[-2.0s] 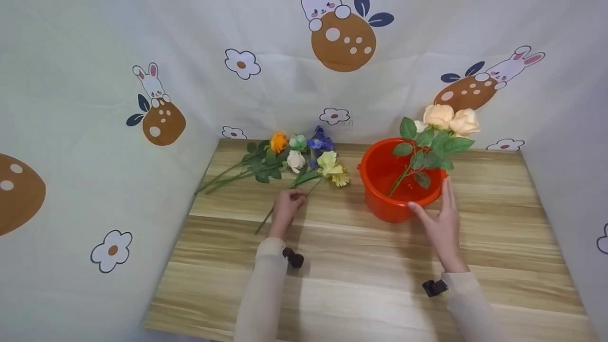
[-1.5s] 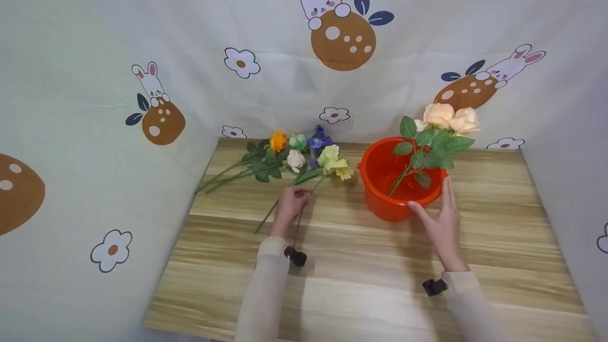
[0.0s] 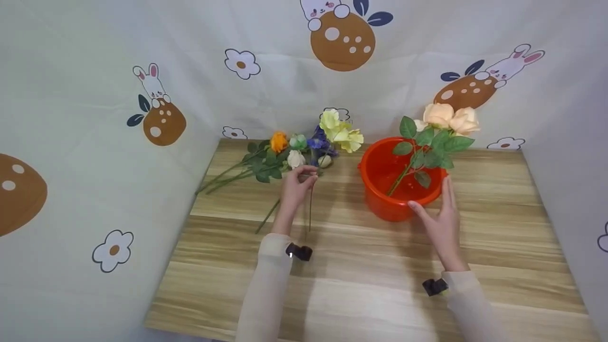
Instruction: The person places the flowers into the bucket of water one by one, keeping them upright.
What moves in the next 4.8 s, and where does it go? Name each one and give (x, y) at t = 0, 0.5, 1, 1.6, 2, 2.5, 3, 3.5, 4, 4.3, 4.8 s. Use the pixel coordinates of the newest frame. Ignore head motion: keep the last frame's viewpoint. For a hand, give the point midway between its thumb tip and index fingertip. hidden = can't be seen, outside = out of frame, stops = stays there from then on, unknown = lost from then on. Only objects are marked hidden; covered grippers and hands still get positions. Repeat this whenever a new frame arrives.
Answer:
yellow artificial flower: (332, 143) (335, 132) (346, 116) (375, 89) (395, 85) (408, 105) (410, 116) (407, 127) (394, 128) stops
left hand: (313, 175) (317, 166) (327, 153) (356, 131) (375, 128) (387, 144) (389, 158) (391, 162) (391, 163) (391, 162) (367, 166)

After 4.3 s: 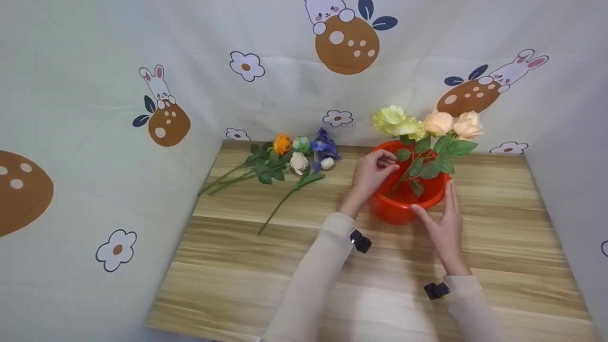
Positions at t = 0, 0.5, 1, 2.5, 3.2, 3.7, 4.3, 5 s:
white tulip: (302, 183) (302, 183) (302, 183) (302, 183) (301, 184) (305, 188) (308, 173) (317, 151)
left hand: (393, 165) (370, 169) (320, 177) (284, 196) (285, 200) (285, 202) (295, 190) (310, 170)

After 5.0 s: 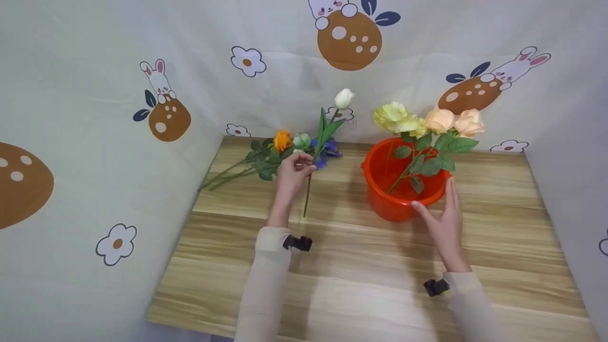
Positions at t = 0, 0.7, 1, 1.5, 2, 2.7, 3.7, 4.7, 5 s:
white tulip: (320, 143) (340, 120) (355, 108) (382, 101) (390, 113) (397, 131) (400, 144) stops
left hand: (310, 166) (331, 143) (347, 131) (372, 127) (382, 136) (385, 155) (384, 160) (366, 154) (358, 153)

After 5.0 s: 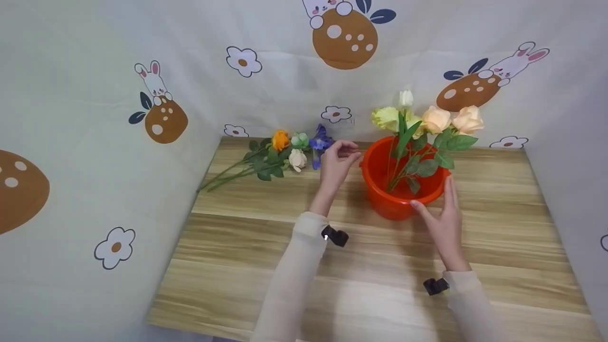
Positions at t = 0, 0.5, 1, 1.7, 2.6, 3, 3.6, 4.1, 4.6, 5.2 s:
cream rose with leaves: (270, 167) (270, 167) (270, 167) (270, 167) (275, 173) (276, 179) (275, 162) (286, 159) (294, 145) (318, 130)
left hand: (355, 153) (335, 159) (302, 171) (260, 179) (249, 186) (253, 190) (256, 178) (262, 176) (276, 168) (305, 154)

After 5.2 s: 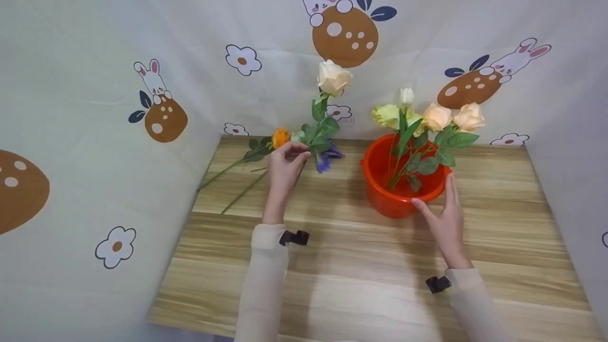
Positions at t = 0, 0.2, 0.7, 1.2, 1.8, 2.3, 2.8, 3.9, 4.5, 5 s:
cream rose with leaves: (318, 128) (333, 122) (374, 115) (411, 123) (422, 142) (426, 148) (429, 160) stops
left hand: (305, 153) (318, 149) (356, 141) (389, 148) (399, 166) (400, 173) (400, 172) (350, 155) (314, 156) (287, 165)

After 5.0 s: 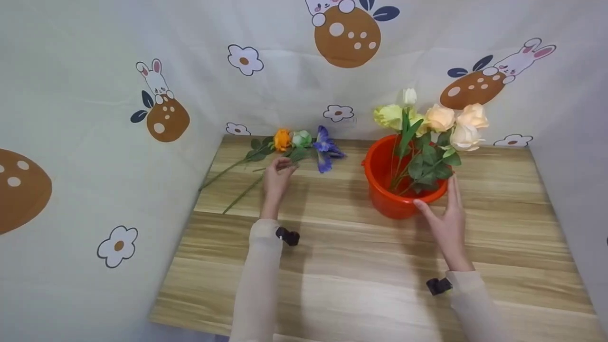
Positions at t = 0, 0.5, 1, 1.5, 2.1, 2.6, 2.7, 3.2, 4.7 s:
pale green rose with leaves: (286, 156) (286, 156) (285, 159) (287, 163) (286, 158) (287, 152) (289, 149) (297, 143) (360, 108)
left hand: (289, 165) (270, 174) (263, 183) (265, 191) (261, 188) (265, 181) (268, 180) (278, 176) (344, 144)

